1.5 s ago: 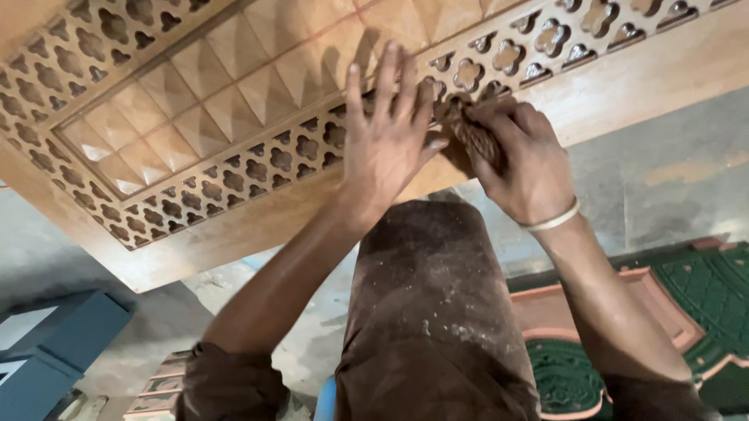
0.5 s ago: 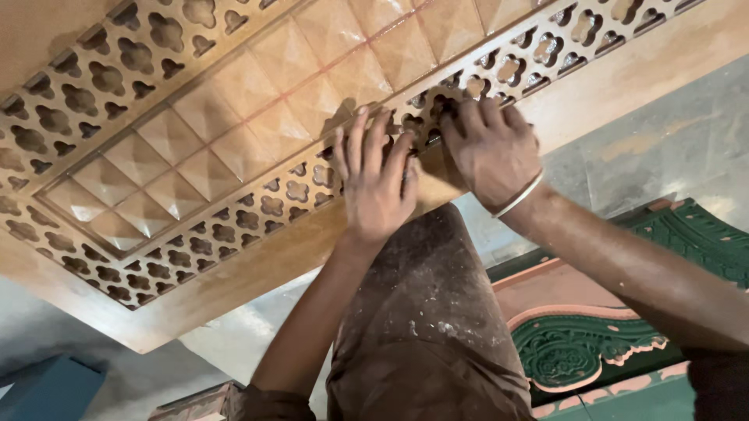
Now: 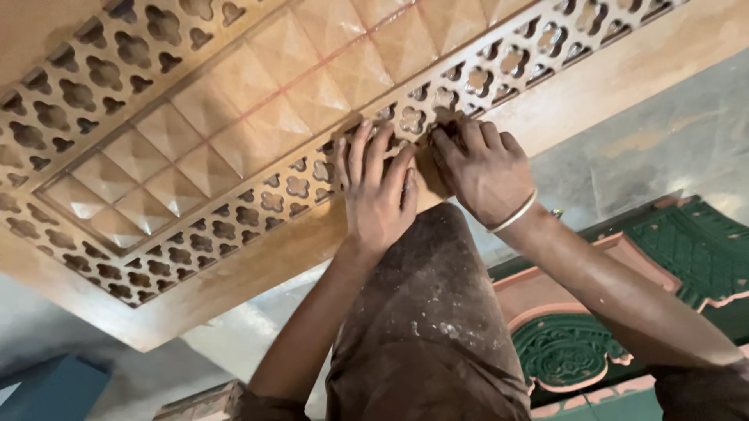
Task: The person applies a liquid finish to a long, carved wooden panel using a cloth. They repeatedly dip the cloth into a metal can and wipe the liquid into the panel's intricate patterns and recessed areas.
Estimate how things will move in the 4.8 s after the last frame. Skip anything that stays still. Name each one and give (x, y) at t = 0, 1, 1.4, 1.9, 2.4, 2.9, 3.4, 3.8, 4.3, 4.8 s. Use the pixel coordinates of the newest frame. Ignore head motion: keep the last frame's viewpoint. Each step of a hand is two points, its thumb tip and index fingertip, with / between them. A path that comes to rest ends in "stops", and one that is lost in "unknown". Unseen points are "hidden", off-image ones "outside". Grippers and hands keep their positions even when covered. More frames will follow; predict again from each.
brown striped cloth: (442, 146) (531, 112) (535, 102) (606, 88) (601, 57) (665, 41) (658, 59) (673, 70) (695, 62) (686, 66)
left hand: (410, 170)/(408, 145) (448, 169)/(439, 126) (467, 156)/(434, 128) (505, 121)/(472, 89) (545, 119)/(542, 74) (579, 105)/(557, 71) (602, 105)/(583, 51) (594, 93)/(578, 52) (602, 86)/(613, 45) (645, 103)/(620, 80)
right hand: (448, 160)/(441, 128) (541, 134)/(533, 98) (539, 120)/(538, 89) (618, 119)/(610, 72) (610, 65)/(603, 33) (650, 73)/(631, 45) (669, 100)/(672, 42) (678, 103)/(679, 45) (697, 91)/(706, 36) (693, 91)/(690, 36)

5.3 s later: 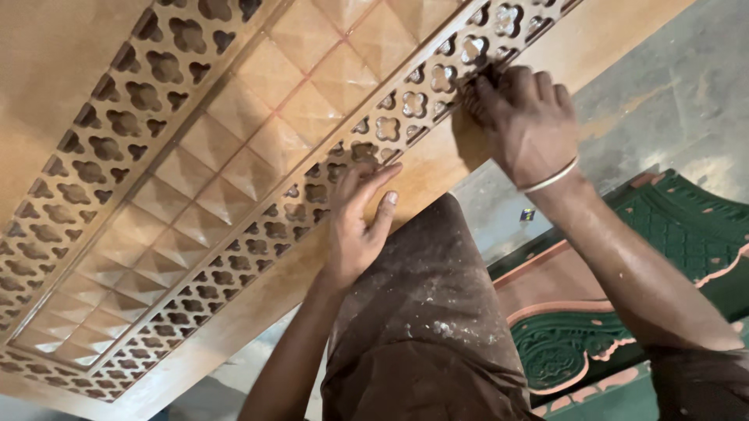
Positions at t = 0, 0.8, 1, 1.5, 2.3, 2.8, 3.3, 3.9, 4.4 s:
brown striped cloth: (482, 96) outside (571, 10) outside (523, 135) (633, 130) outside outside hidden
open metal can: hidden hidden hidden outside outside outside (736, 19) outside hidden
left hand: (392, 193)/(394, 168) (504, 118)/(490, 77) (501, 116)/(478, 79) (526, 99)/(523, 75) outside outside (699, 86)/(627, 63) outside unknown
right hand: (495, 121)/(482, 84) (554, 21)/outside (586, 42)/(574, 3) outside (581, 112)/(542, 100) (687, 125)/(650, 95) outside outside unknown

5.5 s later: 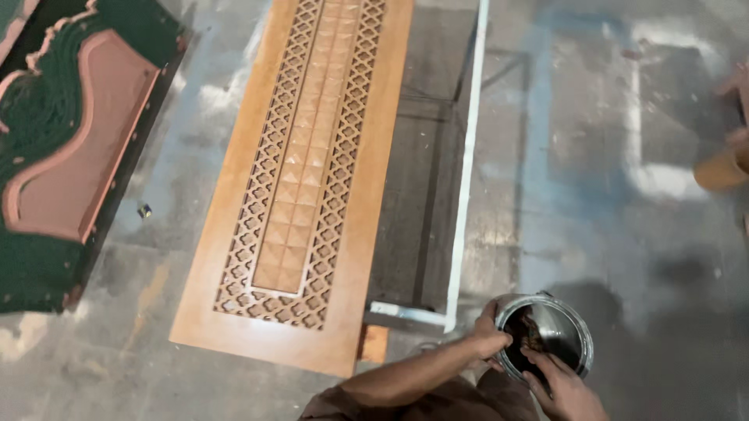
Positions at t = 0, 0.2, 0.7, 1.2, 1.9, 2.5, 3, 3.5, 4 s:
brown striped cloth: (530, 336) (562, 286) (544, 139) (458, 123) (420, 119) (424, 143) (420, 172) (417, 196) (430, 182)
open metal can: (542, 338) (574, 287) (531, 155) (452, 120) (423, 121) (432, 142) (413, 171) (408, 197) (420, 180)
left hand: (509, 344)/(496, 301) (541, 285)/(518, 254) (519, 175)/(485, 171) (464, 141)/(432, 159) (439, 133)/(411, 157) (444, 157)/(417, 178) (421, 186)/(393, 202) (423, 207)/(394, 224) (438, 197)/(411, 214)
right hand: (526, 373)/(524, 345) (553, 292)/(544, 273) (550, 143)/(530, 137) (454, 66)/(443, 68) (325, 139)/(305, 135) (317, 145)/(298, 144) (309, 151)/(302, 132) (308, 169)/(293, 155) (343, 143)/(333, 141)

